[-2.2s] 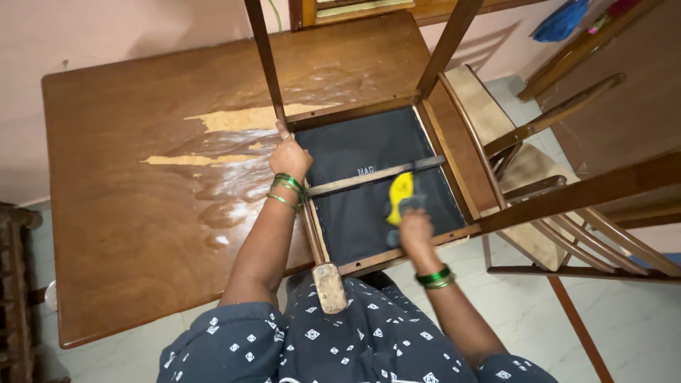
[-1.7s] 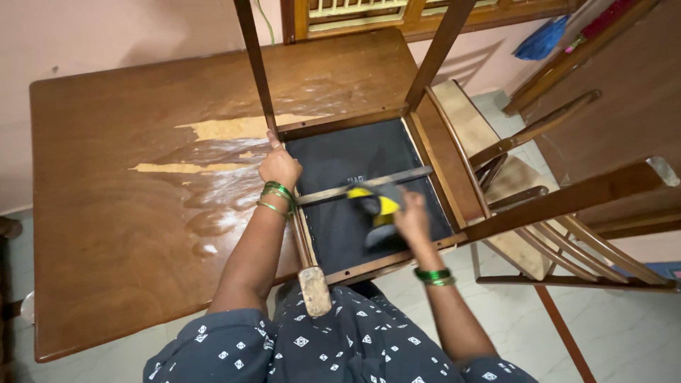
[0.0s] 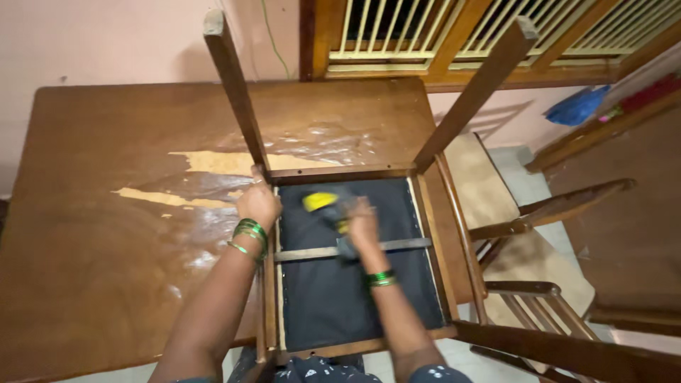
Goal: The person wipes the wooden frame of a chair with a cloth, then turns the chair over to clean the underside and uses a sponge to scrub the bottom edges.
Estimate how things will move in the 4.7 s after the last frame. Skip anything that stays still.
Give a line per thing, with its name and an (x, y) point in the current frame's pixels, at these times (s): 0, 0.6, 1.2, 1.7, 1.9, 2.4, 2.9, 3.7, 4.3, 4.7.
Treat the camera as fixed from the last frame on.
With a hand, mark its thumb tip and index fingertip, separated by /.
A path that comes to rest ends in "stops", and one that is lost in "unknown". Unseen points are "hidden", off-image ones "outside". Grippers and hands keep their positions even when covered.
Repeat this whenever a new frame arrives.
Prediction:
yellow and grey cleaning cloth: (334, 213) (291, 196) (387, 200) (279, 236) (333, 215) (275, 254) (363, 281) (401, 267) (393, 214) (364, 187)
right hand: (348, 219)/(351, 207) (304, 207)/(308, 195) (385, 206)/(399, 194) (297, 239)/(285, 225) (347, 218)/(348, 212) (291, 284)/(280, 268) (356, 299)/(361, 280) (410, 281)/(428, 265) (371, 223)/(401, 208) (346, 193)/(363, 176)

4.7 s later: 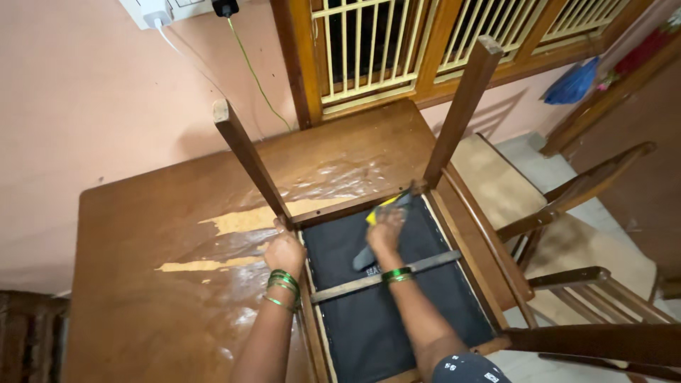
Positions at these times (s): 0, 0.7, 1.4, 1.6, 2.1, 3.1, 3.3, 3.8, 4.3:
yellow and grey cleaning cloth: (385, 216) (358, 234) (366, 228) (312, 247) (316, 301) (431, 273) (395, 281) (335, 305) (433, 272)
left hand: (295, 244)/(271, 219) (294, 247)/(271, 224) (292, 251)/(270, 226) (291, 249)/(269, 226) (294, 242)/(269, 223) (296, 252)/(273, 231) stops
right hand: (369, 225)/(381, 206) (370, 235)/(361, 227) (363, 242)/(371, 219) (320, 269)/(315, 247) (337, 304)/(319, 296) (437, 263)/(435, 262) (395, 273)/(398, 273) (352, 307)/(342, 290) (442, 266)/(441, 257)

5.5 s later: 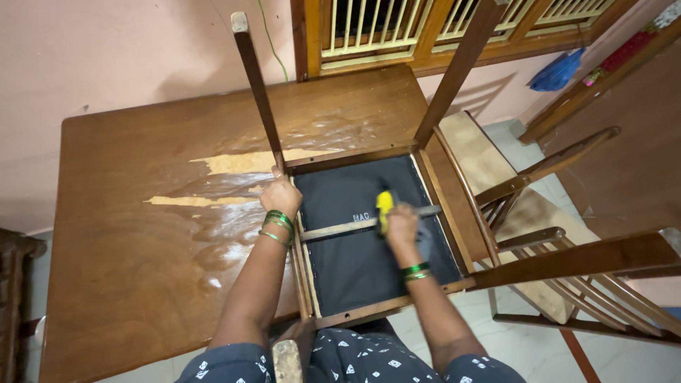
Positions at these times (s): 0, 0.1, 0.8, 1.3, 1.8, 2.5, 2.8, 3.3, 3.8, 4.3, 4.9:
yellow and grey cleaning cloth: (388, 211) (355, 220) (405, 193) (345, 204) (390, 177) (310, 193) (300, 226) (319, 249) (298, 272) (284, 237) (279, 183)
left hand: (288, 188)/(269, 166) (288, 187)/(270, 165) (289, 187)/(270, 167) (289, 191)/(268, 170) (287, 191)/(269, 172) (286, 189)/(268, 171) (286, 187)/(269, 172) (295, 186)/(283, 190) (300, 220)/(293, 221) (260, 242)/(255, 234) (243, 266)/(239, 260)
right hand: (389, 218)/(390, 216) (360, 228)/(360, 225) (403, 193)/(408, 192) (370, 188)/(369, 175) (372, 195)/(377, 182) (324, 203)/(318, 188) (308, 232)/(301, 224) (338, 233)/(327, 222) (293, 284)/(303, 257) (282, 225)/(305, 185) (275, 165)/(303, 135)

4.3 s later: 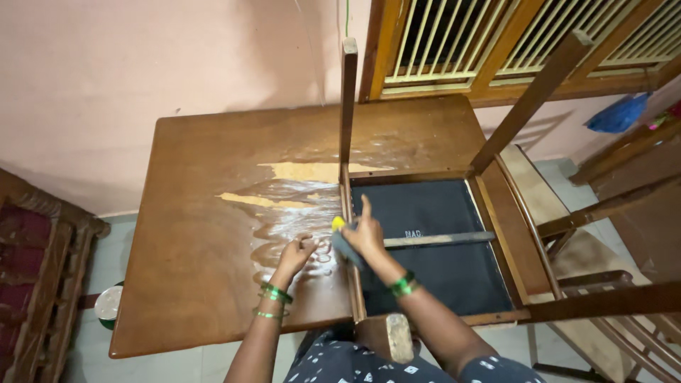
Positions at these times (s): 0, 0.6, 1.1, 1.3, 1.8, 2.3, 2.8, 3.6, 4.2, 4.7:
yellow and grey cleaning cloth: (344, 240) (342, 191) (344, 273) (340, 295) (440, 267) (529, 244) (504, 191) (502, 186) (530, 257) (528, 255)
left hand: (318, 244)/(312, 237) (300, 264)/(295, 259) (331, 241)/(322, 230) (344, 219)/(332, 212) (350, 219)/(336, 198) (352, 207)/(337, 182) (349, 204)/(342, 196) (348, 204)/(341, 198) (351, 198)/(340, 185) (352, 197)/(341, 185)
right hand: (342, 229)/(368, 195) (340, 174)/(369, 150) (341, 265)/(373, 232) (343, 291)/(370, 254) (454, 259)/(473, 244) (524, 253)/(554, 238) (513, 188)/(515, 189) (503, 185)/(510, 184) (540, 262)/(557, 251) (538, 257)/(557, 247)

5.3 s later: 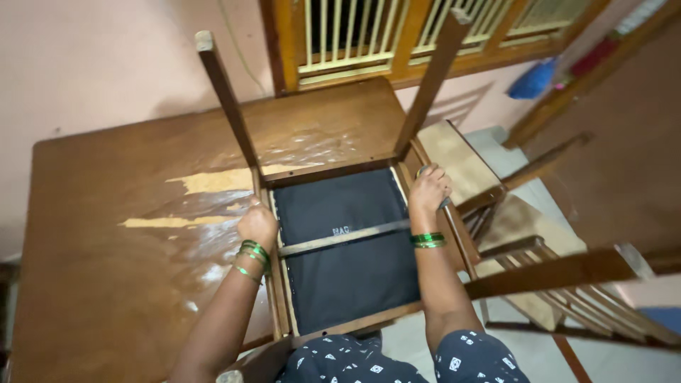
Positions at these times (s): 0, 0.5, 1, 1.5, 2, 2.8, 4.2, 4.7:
yellow and grey cleaning cloth: (426, 179) (422, 145) (279, 186) (296, 187) (379, 165) (288, 187) (292, 179) (392, 184)
left hand: (261, 207)/(253, 202) (263, 214)/(252, 201) (262, 219)/(247, 200) (265, 217)/(251, 199) (268, 216)/(252, 198) (271, 217)/(254, 199) (271, 217)/(252, 202) (266, 219)/(252, 203)
right hand: (427, 173)/(437, 166) (415, 160)/(419, 148) (289, 198)/(280, 171) (303, 184)/(294, 171) (379, 154)/(381, 156) (294, 189)/(290, 178) (299, 190)/(287, 172) (404, 190)/(403, 174)

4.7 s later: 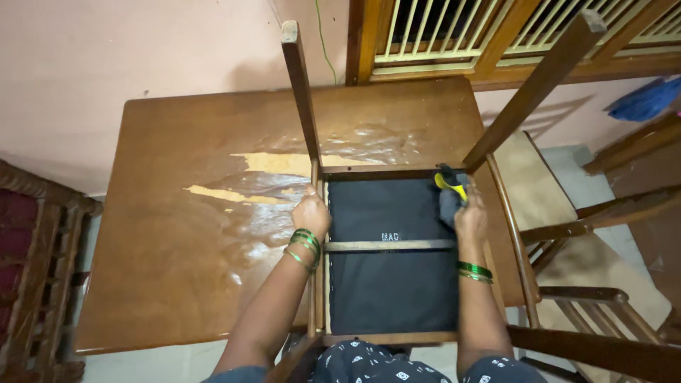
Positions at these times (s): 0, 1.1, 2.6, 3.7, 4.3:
yellow and grey cleaning cloth: (450, 193) (411, 190) (345, 222) (341, 198) (348, 228)
right hand: (463, 202)/(465, 184) (396, 196)/(410, 187) (355, 219)/(349, 207) (342, 197)/(345, 178) (354, 224)/(348, 217)

